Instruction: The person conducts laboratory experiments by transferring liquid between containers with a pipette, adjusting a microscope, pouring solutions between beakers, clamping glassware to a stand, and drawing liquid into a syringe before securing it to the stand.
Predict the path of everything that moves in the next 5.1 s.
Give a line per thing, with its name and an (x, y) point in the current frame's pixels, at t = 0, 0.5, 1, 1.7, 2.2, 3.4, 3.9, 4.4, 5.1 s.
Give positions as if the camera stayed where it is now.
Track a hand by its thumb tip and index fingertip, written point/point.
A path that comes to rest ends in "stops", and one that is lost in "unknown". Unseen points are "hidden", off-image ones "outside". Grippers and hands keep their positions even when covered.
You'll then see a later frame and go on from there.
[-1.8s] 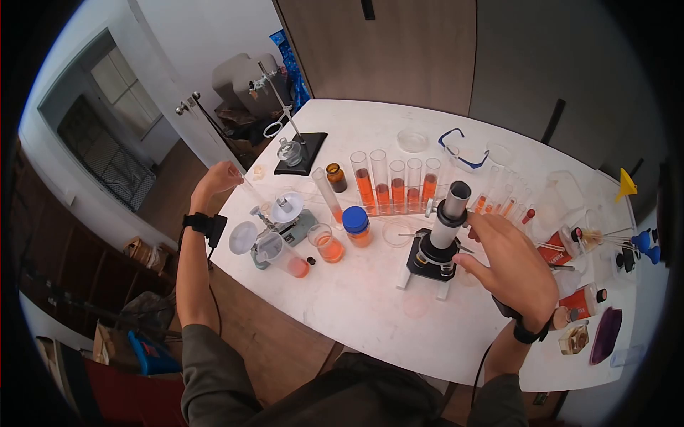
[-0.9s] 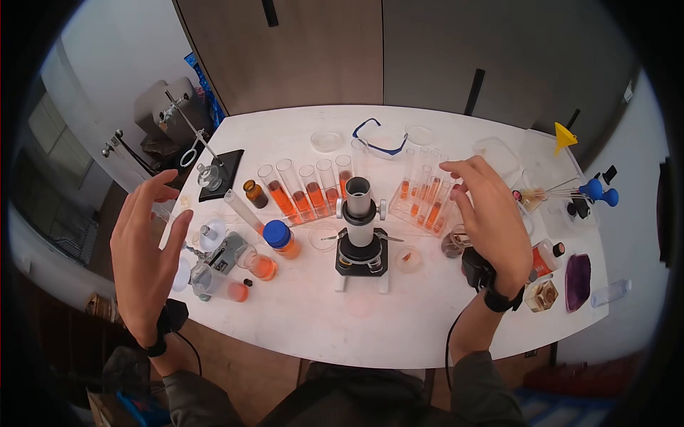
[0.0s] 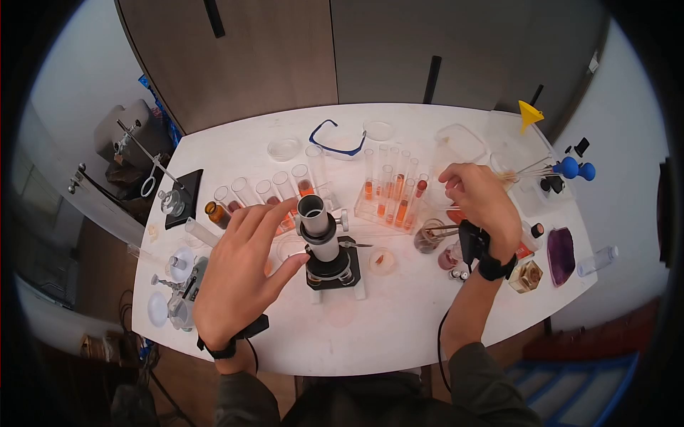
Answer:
clear glass rod: hidden (436, 208) (436, 208) (445, 200) (457, 184) (451, 182) (455, 180) (478, 175) (100, 134)
left hand: (298, 260)/(284, 209) (300, 265)/(293, 214) (307, 259)/(298, 219) (304, 267)/(295, 225) (304, 266)/(295, 223) (303, 265)/(296, 222) (306, 269)/(298, 216) (289, 274)/(271, 204) (129, 261)/(122, 244)
right hand: (453, 190)/(448, 179) (447, 198)/(442, 185) (487, 203)/(485, 182) (467, 177)/(470, 174) (483, 158)/(491, 156) (480, 153)/(486, 154) (495, 153)/(500, 153) (559, 139)/(560, 140) unknown

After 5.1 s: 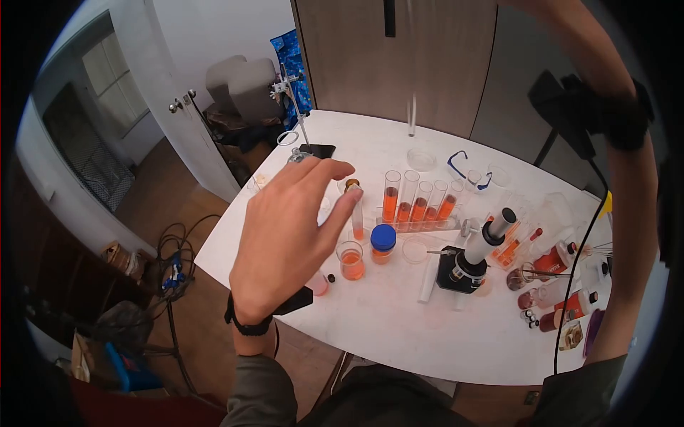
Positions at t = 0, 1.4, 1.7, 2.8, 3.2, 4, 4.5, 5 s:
clear glass rod: (413, 73) (290, 110) (290, 110) (282, 108) (284, 109) (292, 109) stops
left hand: (352, 194)/(342, 175) (268, 79)/(266, 90) (270, 81)/(269, 93) (271, 85)/(275, 92) (270, 84)/(273, 94) (274, 85)/(275, 96) stops
right hand: outside (274, 84)/(282, 80) (274, 86)/(281, 82) (273, 77)/(279, 76) (276, 84)/(281, 81) (289, 83)/(295, 77) (284, 85)/(290, 78) (285, 87)/(290, 81)

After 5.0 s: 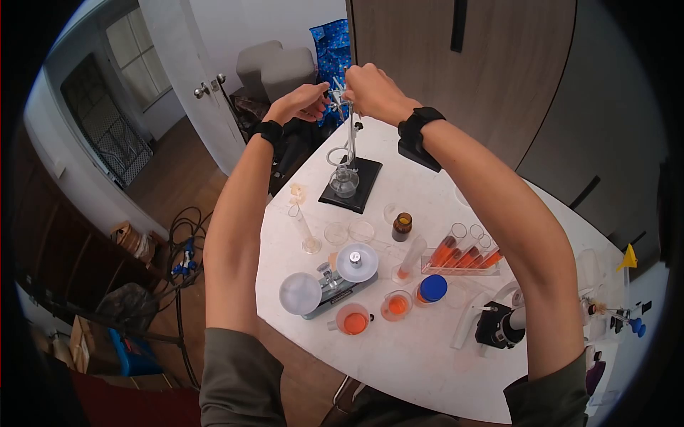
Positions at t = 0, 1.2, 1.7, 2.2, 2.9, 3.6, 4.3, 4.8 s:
clear glass rod: (351, 128) (349, 129) (351, 129) (350, 130) (350, 129) (345, 129) (457, 59) (590, 113)
left hand: (328, 84)/(324, 102) (331, 102)/(331, 117) (336, 105)/(329, 111) (335, 107)/(329, 102) (336, 113)/(330, 106) (333, 111)/(325, 104) (326, 108)/(325, 104) (330, 97)/(330, 113)
right hand: (346, 99)/(352, 91) (346, 92)/(356, 93) (346, 98)/(353, 91) (346, 99)/(353, 92) (346, 100)/(354, 94) (342, 91)/(350, 91) outside/(494, 4) unknown

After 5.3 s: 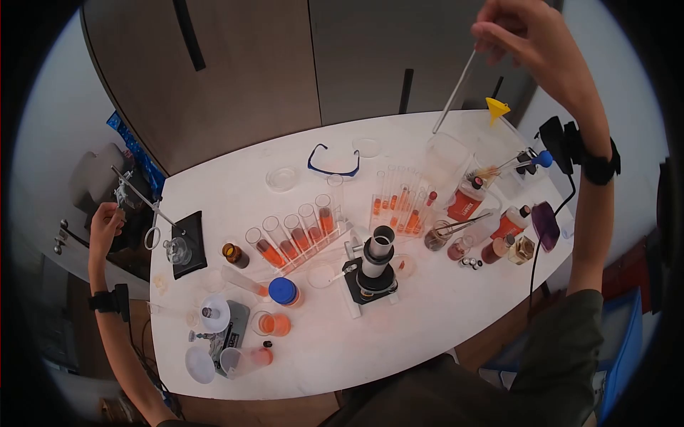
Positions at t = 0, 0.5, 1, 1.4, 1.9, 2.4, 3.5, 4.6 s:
clear glass rod: (455, 89) (459, 176) (453, 190) (456, 198) (461, 204) (462, 207) hidden hidden
right hand: (475, 28)/(484, 34) (476, 146)/(479, 148) (473, 160)/(477, 161) (478, 174)/(481, 171) (483, 178)/(488, 177) (488, 169)/(495, 167) (412, 186)/(415, 167) (121, 220)/(125, 200)

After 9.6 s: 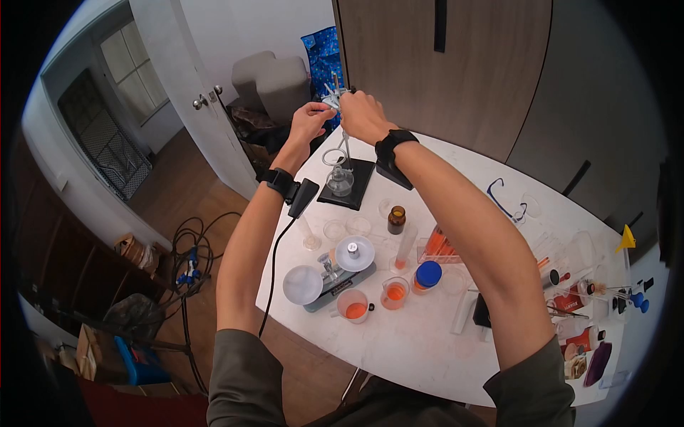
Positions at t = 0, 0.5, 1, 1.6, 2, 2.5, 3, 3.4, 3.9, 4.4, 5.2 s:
left hand: (332, 113)/(328, 110) (329, 104)/(328, 118) (328, 115)/(326, 109) (330, 112)/(330, 115) (324, 110)/(323, 114) (328, 113)/(327, 110) (316, 105)/(322, 103) (317, 104)/(329, 111) (315, 100)/(328, 106) (309, 105)/(323, 109) (329, 112)/(326, 110)

